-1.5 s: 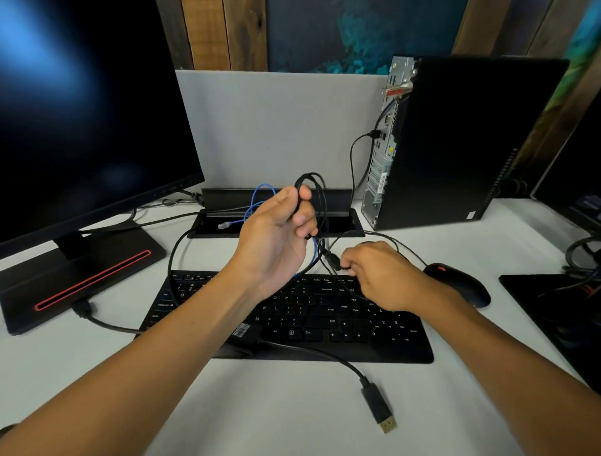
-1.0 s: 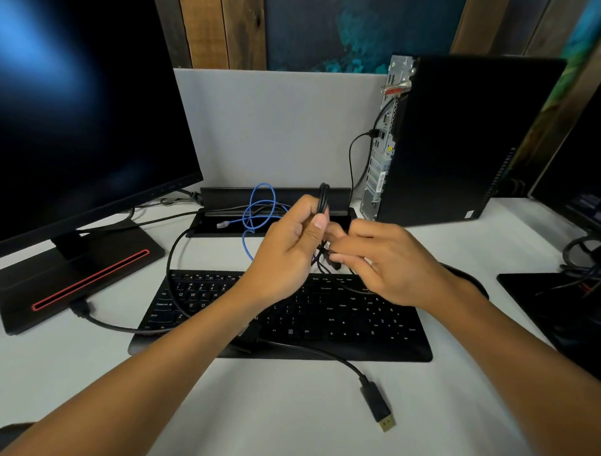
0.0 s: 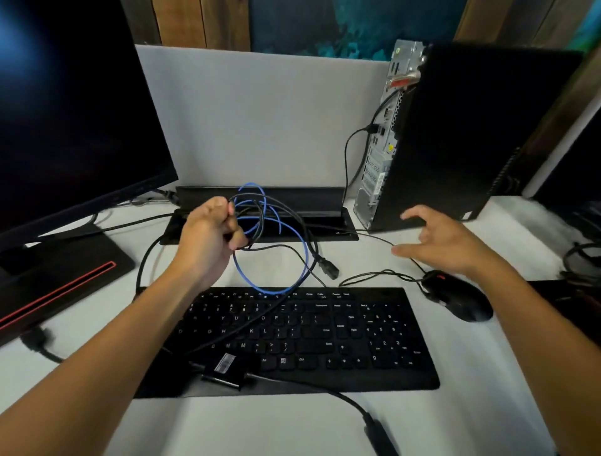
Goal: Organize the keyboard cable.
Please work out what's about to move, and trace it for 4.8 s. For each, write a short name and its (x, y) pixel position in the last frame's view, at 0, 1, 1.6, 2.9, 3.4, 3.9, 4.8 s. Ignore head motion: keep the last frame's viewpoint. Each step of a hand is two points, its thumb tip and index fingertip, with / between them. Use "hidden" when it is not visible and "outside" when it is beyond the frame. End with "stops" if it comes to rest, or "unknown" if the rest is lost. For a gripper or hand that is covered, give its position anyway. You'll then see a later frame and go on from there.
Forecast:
black USB keyboard cable: (248, 221) (239, 226) (287, 239) (324, 248) (322, 255) (284, 206) (315, 241)
left hand: (225, 206)/(230, 215) (224, 203)/(229, 223) (284, 214)/(264, 240) (307, 216)/(321, 237) (335, 262)/(344, 269) (290, 197)/(287, 209) (309, 218)/(315, 233)
right hand: (388, 246)/(397, 227) (476, 157)/(462, 170) (440, 177)/(457, 180) (342, 242)/(363, 245) (342, 244)/(355, 247) (309, 292)/(314, 258) (347, 238)/(341, 243)

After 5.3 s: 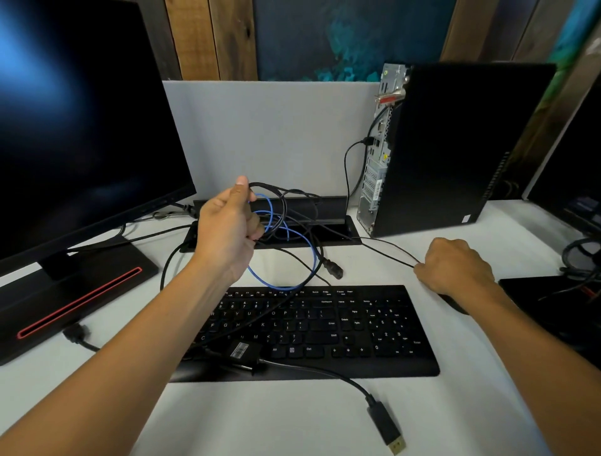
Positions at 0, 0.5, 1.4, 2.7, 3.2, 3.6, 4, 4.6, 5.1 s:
black USB keyboard cable: (270, 212) (312, 238) (273, 213) (293, 208) (307, 223) (285, 208) (284, 201) (290, 213) (283, 207)
left hand: (244, 180)/(255, 201) (295, 207)/(310, 213) (251, 185)/(269, 189) (264, 177)/(285, 183) (281, 194)/(301, 204) (257, 176)/(272, 190) (253, 172)/(269, 182) (261, 187)/(289, 192) (277, 185)/(298, 184)
right hand: (425, 266)/(434, 267) (328, 261)/(319, 253) (401, 280)/(399, 284) (394, 256)/(389, 259) (314, 248)/(298, 187) (325, 230)/(315, 217) (325, 213)/(319, 215) (372, 236)/(380, 256) (316, 283)/(324, 294)

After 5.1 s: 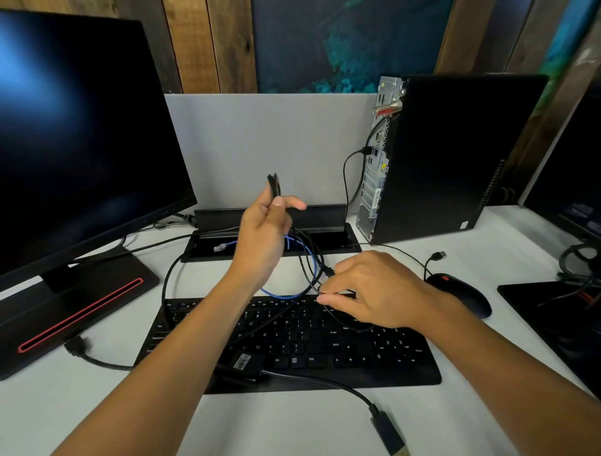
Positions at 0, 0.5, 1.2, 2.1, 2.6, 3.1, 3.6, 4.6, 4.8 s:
black USB keyboard cable: (285, 218) (322, 234) (317, 245) (312, 263) (322, 276) (315, 280) (311, 278) (298, 281) (298, 283)
left hand: (278, 196)/(299, 195) (319, 228)/(330, 207) (308, 236)/(327, 228) (312, 245)/(298, 253) (325, 256)/(321, 265) (317, 267)/(316, 269) (307, 267)/(307, 263) (291, 271)/(311, 255) (294, 272)/(291, 266)
right hand: (318, 293)/(326, 303) (342, 232)/(336, 236) (321, 228)/(323, 209) (316, 252)/(336, 255) (341, 226)/(347, 204) (332, 216)/(350, 248) (393, 194)/(383, 223) (417, 226)/(413, 222) (423, 242)/(410, 230)

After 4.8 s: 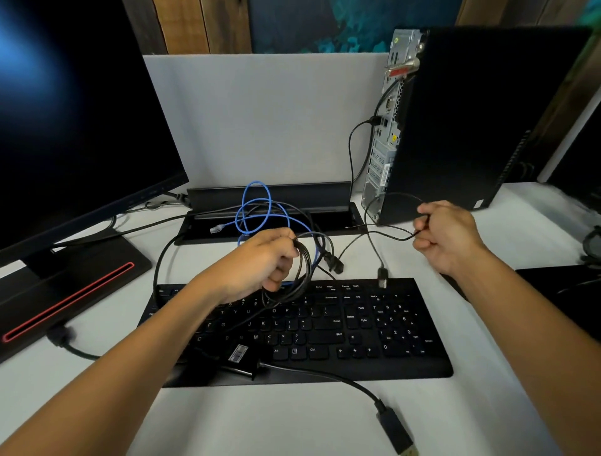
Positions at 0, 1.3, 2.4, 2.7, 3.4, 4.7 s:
black USB keyboard cable: (298, 268) (313, 253) (317, 246) (332, 239) (316, 239) (334, 222)
left hand: (293, 257)/(290, 251) (314, 231)/(304, 248) (298, 207)/(315, 231) (311, 212)/(326, 236) (336, 236)/(307, 244) (336, 216)/(317, 217)
right hand: (435, 223)/(421, 210) (323, 233)/(323, 243) (314, 233)/(333, 229) (340, 227)/(329, 221) (319, 255)/(330, 244) (401, 156)/(407, 169)

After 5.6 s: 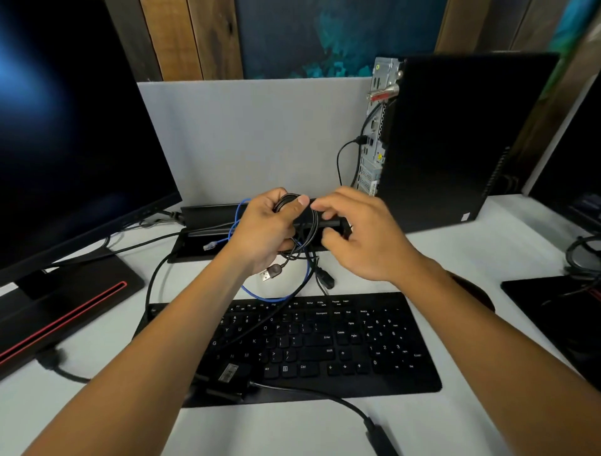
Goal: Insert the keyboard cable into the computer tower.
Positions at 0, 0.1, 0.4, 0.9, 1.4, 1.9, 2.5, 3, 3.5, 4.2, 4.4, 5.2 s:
black USB keyboard cable: (300, 226) (300, 227) (305, 234) (286, 198) (262, 195) (264, 208) (337, 181) (358, 169) (331, 208) (361, 215) (361, 218) (366, 193)
left hand: (304, 199)/(286, 211) (303, 201)/(283, 214) (306, 205)/(284, 220) (259, 163)/(277, 185) (237, 177)/(254, 177) (244, 190)/(245, 207) (314, 168)/(330, 174) (333, 171)/(344, 168) (309, 208)/(317, 212) (324, 236)/(320, 243) (324, 239)/(320, 243) (318, 230)/(325, 232)
right hand: (333, 229)/(313, 209) (331, 228)/(313, 208) (332, 224)/(338, 226) (397, 242)/(404, 252) (424, 236)/(462, 246) (459, 177)/(478, 219) (452, 141)/(431, 132) (444, 133)/(437, 135) (411, 150)/(410, 162) (458, 109)/(451, 122) (441, 127)/(434, 138) (405, 130)/(390, 119)

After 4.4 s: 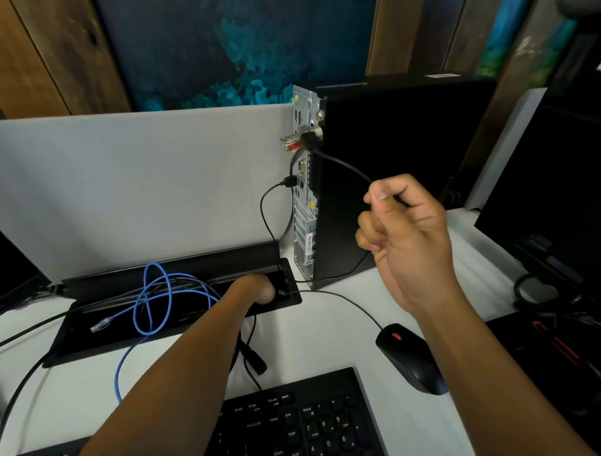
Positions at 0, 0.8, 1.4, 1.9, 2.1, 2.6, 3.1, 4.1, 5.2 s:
black USB keyboard cable: (299, 278) (290, 278) (266, 253) (272, 274) (273, 275) (275, 275) (276, 278) (277, 275) (284, 276)
left hand: (263, 288)/(261, 290) (253, 287)/(264, 283) (247, 152)/(263, 149) (277, 192)/(276, 180) (282, 190)/(282, 184) (279, 181)/(283, 182) (286, 182)/(291, 187) (285, 193)/(287, 191) (286, 182)/(292, 178)
right hand: (375, 190)/(369, 206) (333, 194)/(312, 181) (267, 212)/(265, 204) (323, 118)/(325, 83) (323, 117)/(325, 82) (322, 117)/(326, 82) (322, 118)/(326, 82) (324, 118)/(326, 82) (320, 123)/(324, 83)

